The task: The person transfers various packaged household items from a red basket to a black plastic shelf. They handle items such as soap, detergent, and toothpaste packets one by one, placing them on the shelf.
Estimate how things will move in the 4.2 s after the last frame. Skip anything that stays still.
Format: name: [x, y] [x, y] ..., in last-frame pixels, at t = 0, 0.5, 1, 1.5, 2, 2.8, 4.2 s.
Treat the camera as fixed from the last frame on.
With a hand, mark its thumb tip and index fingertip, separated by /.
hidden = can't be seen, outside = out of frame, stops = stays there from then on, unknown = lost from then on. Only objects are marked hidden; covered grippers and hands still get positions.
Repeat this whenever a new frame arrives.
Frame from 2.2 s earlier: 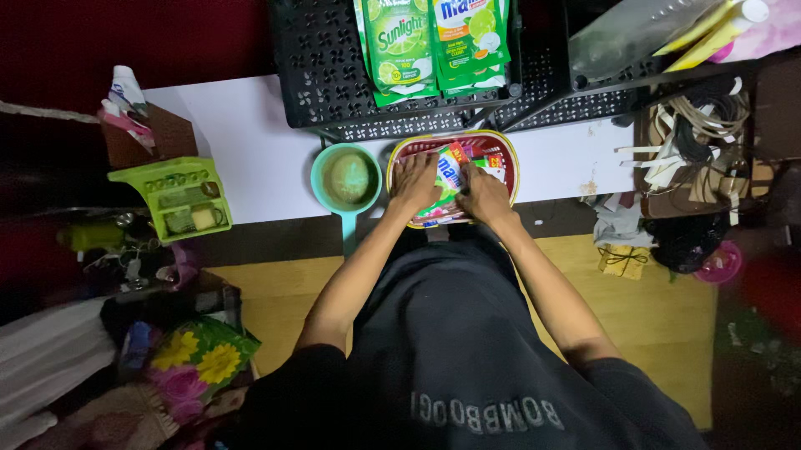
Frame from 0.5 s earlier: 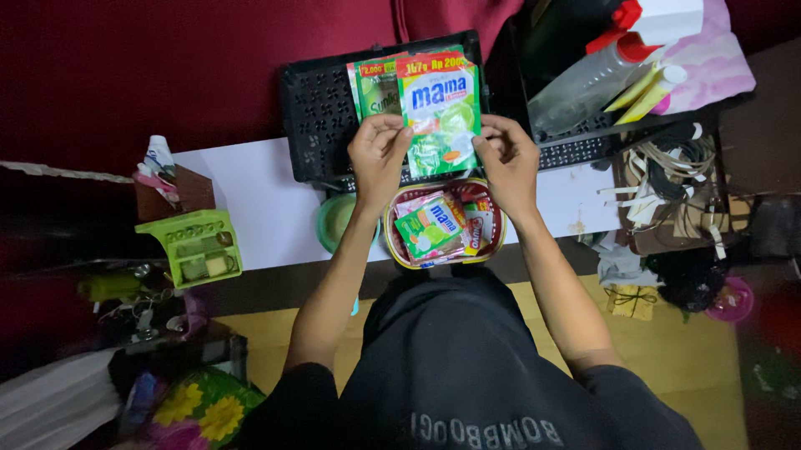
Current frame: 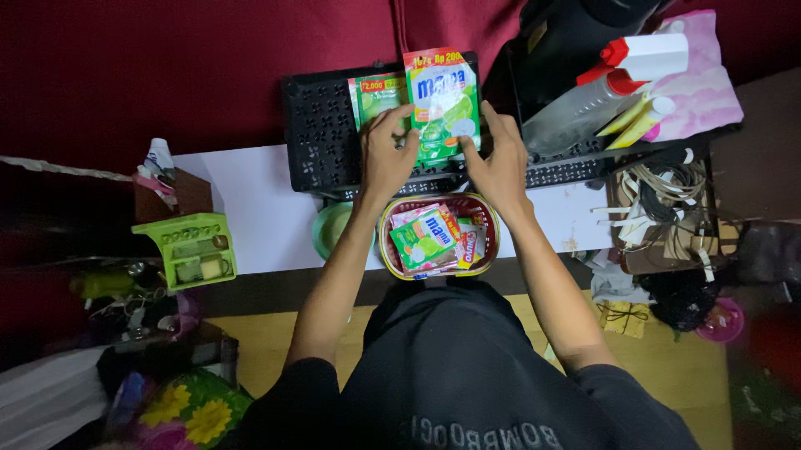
green Mama dish soap pouch: [443, 106] [442, 110] [442, 111] [464, 128] [464, 128] [464, 128] hidden
green Mama dish soap pouch: [425, 238] [425, 238] [425, 238] [425, 238] [446, 249] [450, 248] [446, 127]
left hand: [414, 132]/[412, 107] [420, 136]/[416, 114] [422, 139]/[418, 116] [446, 218]/[447, 202] [436, 256]/[431, 220] [423, 231]/[430, 223] [411, 151]/[405, 126]
right hand: [466, 139]/[486, 103] [457, 145]/[482, 108] [458, 153]/[470, 118] [470, 212]/[472, 204] [462, 262]/[471, 227] [468, 248]/[485, 222] [487, 150]/[485, 131]

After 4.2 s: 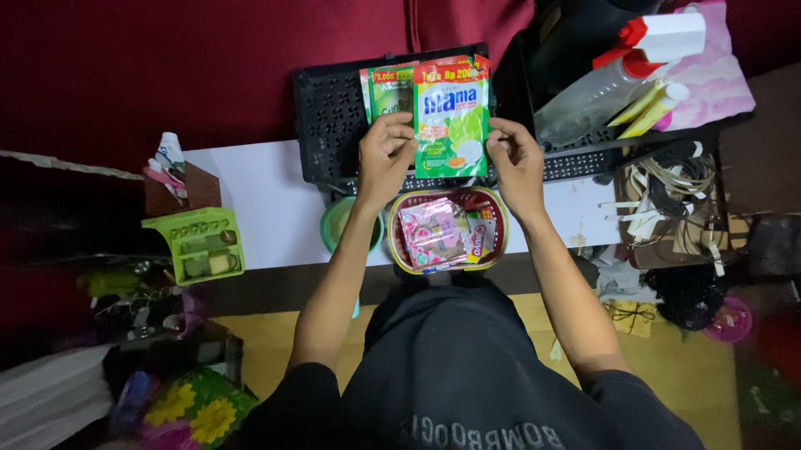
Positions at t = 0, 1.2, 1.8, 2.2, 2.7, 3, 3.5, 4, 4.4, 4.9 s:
green Mama dish soap pouch: [451, 117] [446, 98] [461, 115] stops
pink Gentle Gen detergent pouch: [433, 233] [433, 233] [433, 233] [436, 237] [427, 246] [432, 247] [440, 239] [457, 244] [467, 251] [471, 253]
left hand: [416, 143]/[410, 118] [431, 125]/[427, 103] [440, 228]/[444, 205] [419, 237]/[420, 213] [411, 221]/[416, 204] [408, 220]/[413, 214] [413, 217]/[412, 213] [425, 231]/[420, 224] [429, 239]/[423, 236] [427, 244]/[423, 240]
right hand: [492, 141]/[489, 123] [465, 133]/[474, 101] [468, 208]/[473, 196] [452, 239]/[469, 209] [453, 238]/[466, 213] [458, 237]/[473, 219] [475, 236]/[478, 232] [490, 235]/[493, 244] [499, 238]/[493, 241] [503, 238]/[492, 243]

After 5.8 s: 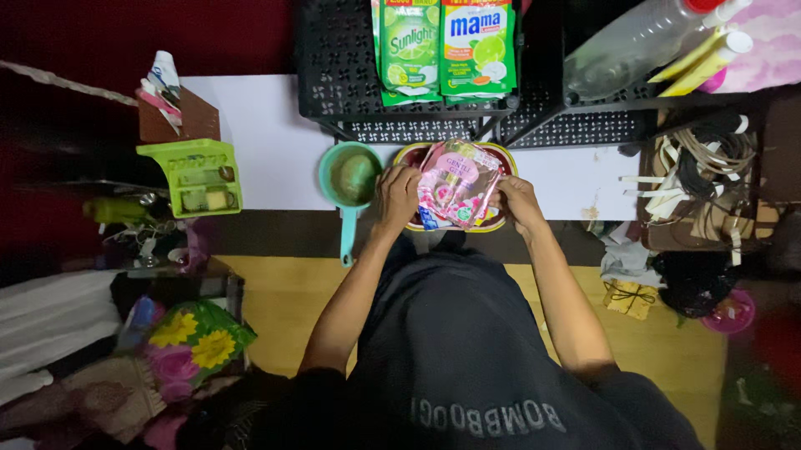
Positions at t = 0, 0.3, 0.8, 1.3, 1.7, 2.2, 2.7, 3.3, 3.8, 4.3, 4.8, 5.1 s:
left hand: [415, 176]/[415, 174] [407, 173]/[405, 171] [407, 172]/[404, 169] [411, 178]/[408, 175] [411, 180]/[410, 172] [418, 179]/[418, 172] [425, 185]/[428, 173] [417, 189]/[417, 171] [428, 187]/[427, 166] [421, 185]/[423, 173] [425, 180]/[420, 168] [417, 175]/[413, 164]
right hand: [499, 182]/[495, 187] [500, 181]/[496, 188] [497, 177]/[505, 172] [487, 180]/[492, 175] [476, 184]/[487, 177] [485, 189]/[497, 179] [502, 197]/[508, 182] [511, 200]/[516, 186] [488, 209]/[495, 196] [479, 203]/[485, 198] [482, 194]/[489, 193] [493, 188]/[487, 189]

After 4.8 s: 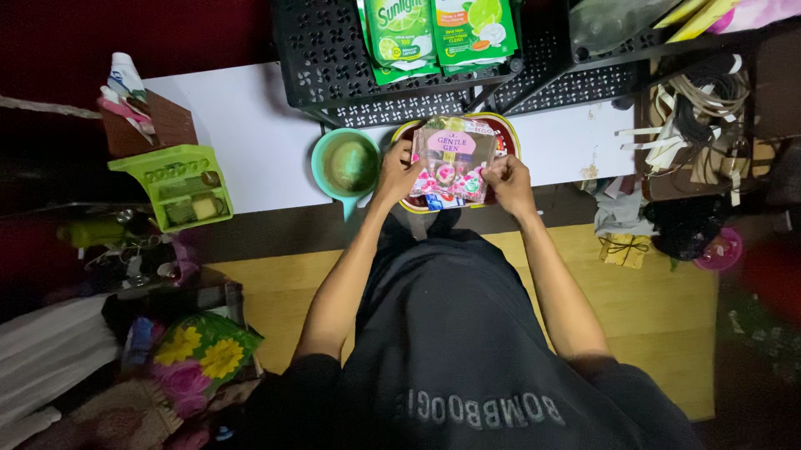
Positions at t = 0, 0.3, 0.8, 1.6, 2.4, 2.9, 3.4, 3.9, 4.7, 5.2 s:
pink Gentle Gen detergent pouch: [451, 161] [450, 155] [447, 154] [441, 153] [433, 156] [390, 118] [329, 32] stops
pink Gentle Gen detergent pouch: hidden hidden hidden hidden hidden [420, 165] [420, 165] [420, 165] [420, 165] [451, 160]
left hand: [422, 161]/[416, 149] [415, 157]/[409, 145] [407, 155]/[402, 147] [395, 161]/[390, 156] [389, 157]/[384, 150] [338, 131]/[331, 126] [282, 52]/[263, 30] [291, 49]/[269, 30] [377, 118]/[369, 100] [423, 172]/[415, 147]
right hand: [483, 168]/[489, 167] [494, 161]/[488, 162] [489, 163]/[486, 162] [502, 158]/[500, 160] [499, 151]/[482, 154] [442, 140]/[446, 124] [384, 48]/[389, 35] [370, 39]/[379, 26] [429, 101]/[434, 101] [478, 167]/[492, 144]

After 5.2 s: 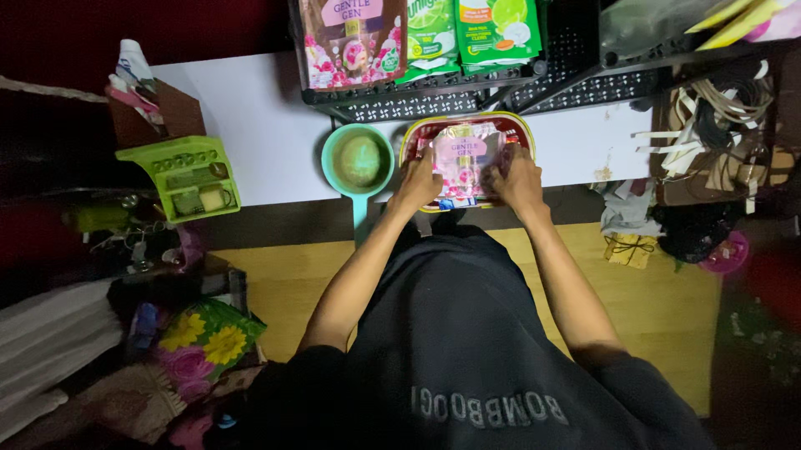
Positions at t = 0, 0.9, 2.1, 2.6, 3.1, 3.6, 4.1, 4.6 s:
pink Gentle Gen detergent pouch: [467, 164] [466, 154] [351, 30] [346, 30] [335, 14] stops
yellow and white Nuvo soap pouch: hidden hidden [463, 179] [463, 179] [463, 179] [463, 179] [463, 179] [483, 178]
blue and white Lifebuoy sachets: [458, 201] [458, 201] [458, 201] [458, 201] [458, 201] [444, 180] [453, 185] [458, 186]
left hand: [437, 174]/[430, 149] [417, 165]/[415, 153] [294, 49]/[283, 28] [300, 58]/[286, 32] [330, 74]/[321, 50] [436, 178]/[437, 150] [440, 187]/[437, 161] [467, 210]/[472, 176]
right hand: [494, 171]/[509, 149] [503, 170]/[506, 165] [393, 33]/[403, 13] [386, 34]/[391, 17] [413, 59]/[419, 41] [467, 175]/[466, 161] [471, 189]/[481, 167] [490, 175]/[510, 145]

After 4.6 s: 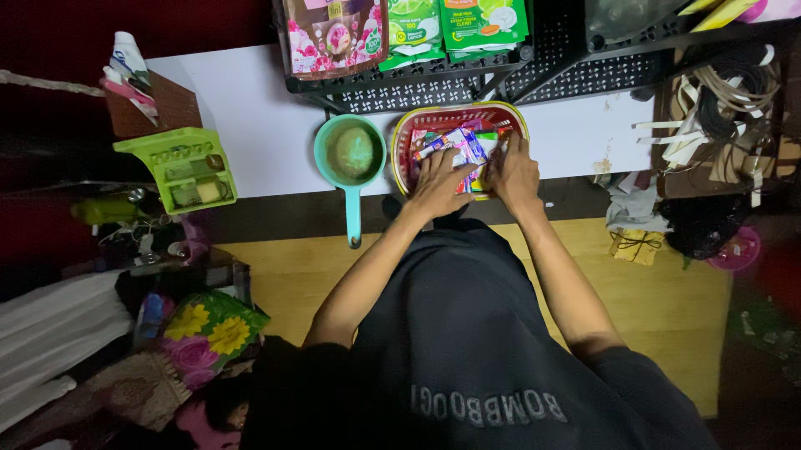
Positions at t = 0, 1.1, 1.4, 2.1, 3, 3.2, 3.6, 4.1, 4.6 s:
yellow and white Nuvo soap pouch: [483, 165] [493, 152] [507, 115] outside outside outside stops
blue and white Lifebuoy sachets: [461, 175] [443, 126] [443, 126] [443, 126] [443, 126] [443, 126] [463, 147] [466, 152] [485, 128]
left hand: [470, 199]/[475, 165] [475, 152]/[482, 140] [470, 130]/[469, 114] outside outside [477, 45]/[478, 27] [471, 131]/[477, 120] [463, 155]/[471, 140] [483, 136]/[488, 112]
right hand: [493, 163]/[513, 133] [507, 155]/[504, 148] [522, 124]/[568, 84] outside outside [505, 27]/[512, 11] [501, 129]/[509, 121] [496, 147]/[513, 117] [513, 130]/[516, 125]

